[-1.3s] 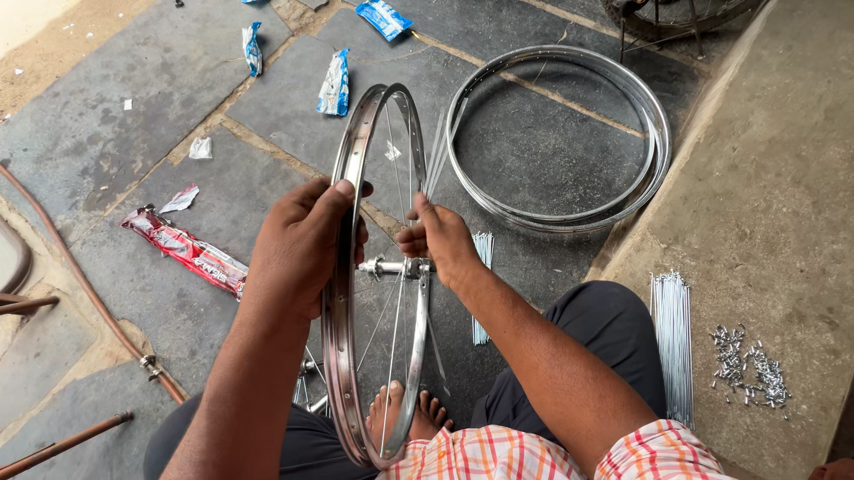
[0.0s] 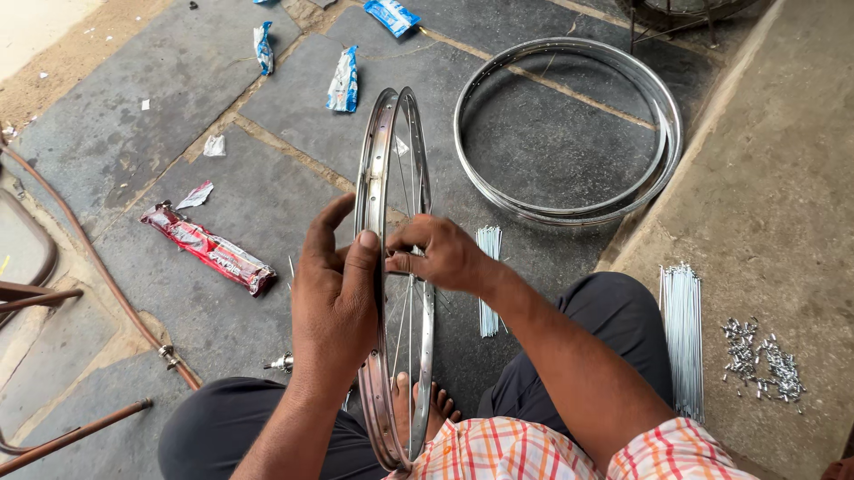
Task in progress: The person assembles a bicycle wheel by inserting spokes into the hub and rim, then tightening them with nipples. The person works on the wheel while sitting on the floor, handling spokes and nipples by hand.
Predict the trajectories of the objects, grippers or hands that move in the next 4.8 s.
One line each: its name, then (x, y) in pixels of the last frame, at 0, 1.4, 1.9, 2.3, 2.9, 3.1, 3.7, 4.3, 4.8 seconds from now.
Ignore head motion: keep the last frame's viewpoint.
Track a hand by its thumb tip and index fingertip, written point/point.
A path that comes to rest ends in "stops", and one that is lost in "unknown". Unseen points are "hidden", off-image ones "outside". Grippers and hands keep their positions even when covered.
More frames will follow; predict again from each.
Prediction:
partly laced bicycle wheel: (396, 280) (386, 277) (386, 280) (382, 279) (384, 282) (397, 273) (397, 248) (410, 252) (408, 264)
left hand: (363, 235)/(346, 204) (354, 263)/(374, 224) (359, 263)/(377, 227) (358, 265)/(376, 221) (360, 264)/(377, 228) (366, 278)/(382, 242) (332, 243)/(337, 225) (403, 256)/(411, 221) (414, 251)/(423, 225)
right hand: (381, 273)/(387, 258) (447, 219)/(465, 236) (425, 207)/(431, 210) (409, 209)/(418, 202) (384, 208)/(381, 205) (396, 175)/(397, 164) (731, 316)/(738, 307) (719, 311)/(737, 309) (470, 219)/(467, 197)

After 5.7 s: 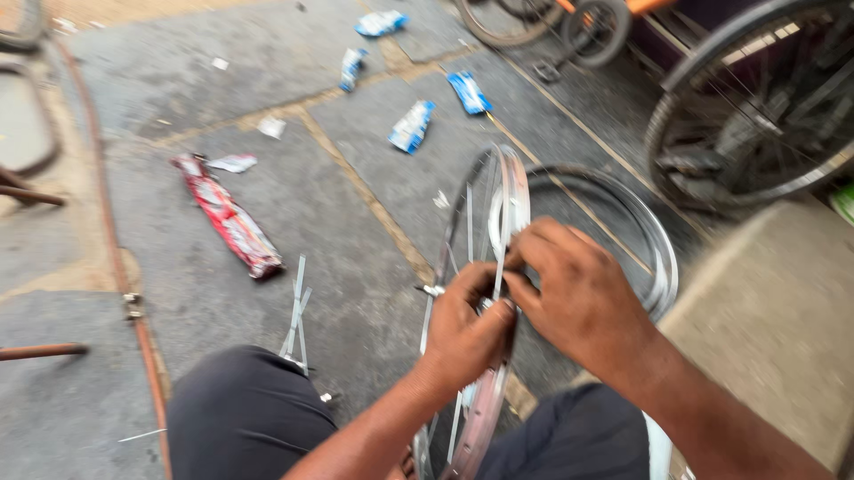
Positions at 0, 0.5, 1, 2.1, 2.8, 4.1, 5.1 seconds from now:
partly laced bicycle wheel: (474, 313) (478, 266) (481, 230) (485, 254) (485, 269) (484, 310) (460, 287)
right hand: (506, 275)/(515, 260) (507, 245)/(506, 233) (514, 252)/(515, 241) (503, 297)/(511, 277) (494, 312)/(503, 287) (502, 296)/(491, 289) (681, 473)/(683, 460)

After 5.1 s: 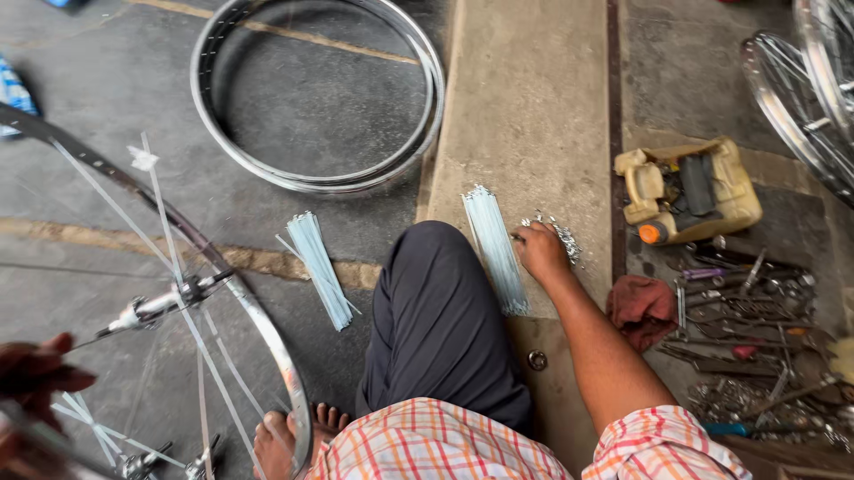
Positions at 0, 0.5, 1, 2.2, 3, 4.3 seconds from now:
partly laced bicycle wheel: (153, 309) (73, 375) (88, 386) (70, 454) (117, 374) (104, 384)
left hand: (134, 383)/(124, 347) (69, 416)/(82, 357) (86, 386)/(112, 356) (90, 455)/(69, 361) (93, 348)/(112, 316) (63, 370)/(101, 316)

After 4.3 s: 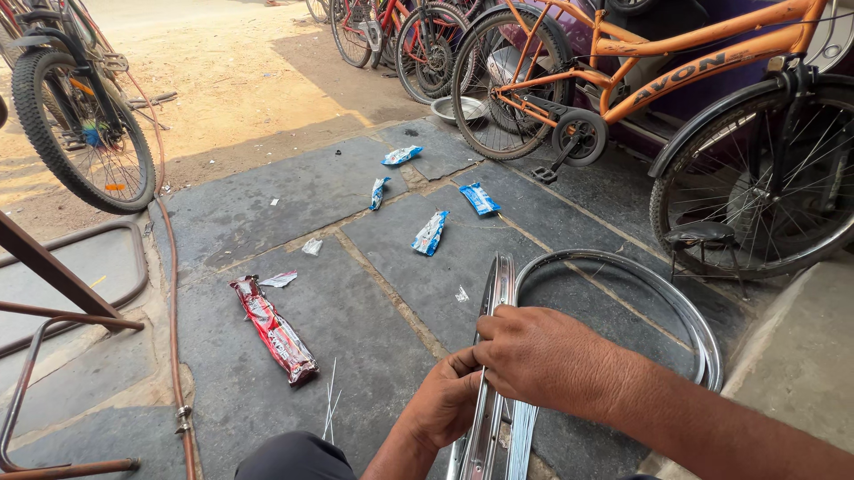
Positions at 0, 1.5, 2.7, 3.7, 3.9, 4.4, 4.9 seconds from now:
left hand: (490, 367)/(503, 358) (483, 367)/(496, 358) (495, 387)/(480, 363) (467, 364)/(480, 360) (469, 366)/(478, 358) (484, 368)/(489, 356) (461, 374)/(464, 351)
right hand: (488, 381)/(485, 362) (487, 381)/(492, 365) (482, 364)/(475, 336) (497, 392)/(500, 377) (482, 361)/(486, 378) (485, 353)/(474, 342) (489, 371)/(509, 330)

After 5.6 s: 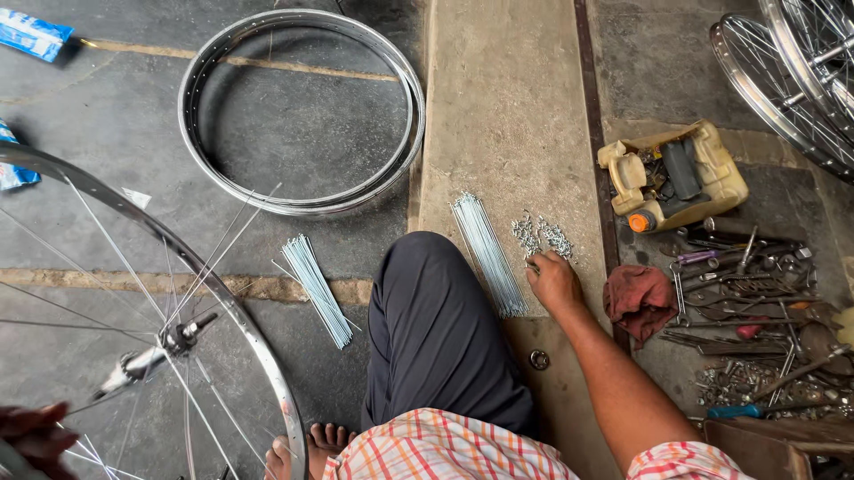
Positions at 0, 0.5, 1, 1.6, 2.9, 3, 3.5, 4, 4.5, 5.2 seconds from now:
partly laced bicycle wheel: (147, 360) (79, 424) (104, 421) (64, 457) (126, 430) (128, 431) (120, 448) (119, 444) (121, 440) (121, 430)
small silver spoke nipple: hidden hidden (1, 382) (3, 421) hidden hidden hidden hidden hidden hidden
left hand: (49, 413)/(41, 374) outside/(62, 416) (128, 420)/(109, 367) (102, 436)/(65, 383) (114, 393)/(122, 377) (116, 398)/(130, 375) (91, 435)/(133, 377) (79, 432)/(122, 368) (81, 431)/(129, 368) (80, 420)/(115, 367)
right hand: (528, 270)/(530, 260) (491, 234)/(495, 229) (59, 393)/(33, 388) outside/(6, 393) (37, 477)/outside outside outside/(32, 453) outside/(5, 464) outside/(32, 450) outside/(25, 448)

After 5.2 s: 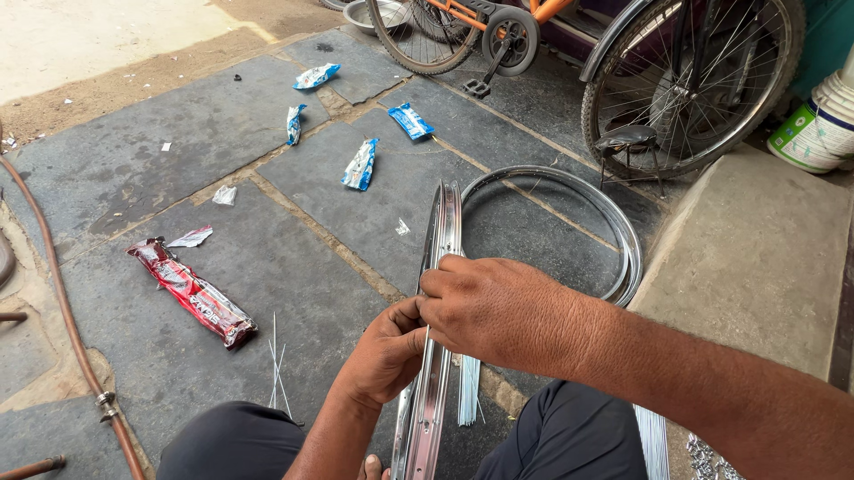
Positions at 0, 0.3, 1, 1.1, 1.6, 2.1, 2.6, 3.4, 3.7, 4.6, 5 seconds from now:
partly laced bicycle wheel: (430, 344) (428, 343) (423, 340) (428, 333) (398, 332) (386, 307) (418, 315) (435, 345) (430, 347) (431, 339) (432, 340)
left hand: (430, 323)/(443, 310) (427, 324)/(442, 313) (417, 313)/(434, 301) (400, 273)/(404, 268) (414, 210)/(425, 223) (449, 446)/(452, 432) (387, 344)/(391, 304) (446, 365)/(447, 332) (447, 365)/(452, 328) (447, 345)/(449, 312) (449, 347)/(446, 311)
right hand: (442, 343)/(439, 315) (441, 344)/(433, 316) (435, 329)/(426, 309) (431, 330)/(426, 307) (523, 396)/(522, 372) outside outside (506, 339)/(501, 319) (444, 331)/(452, 320) (443, 321)/(448, 301) (443, 322)/(450, 303)

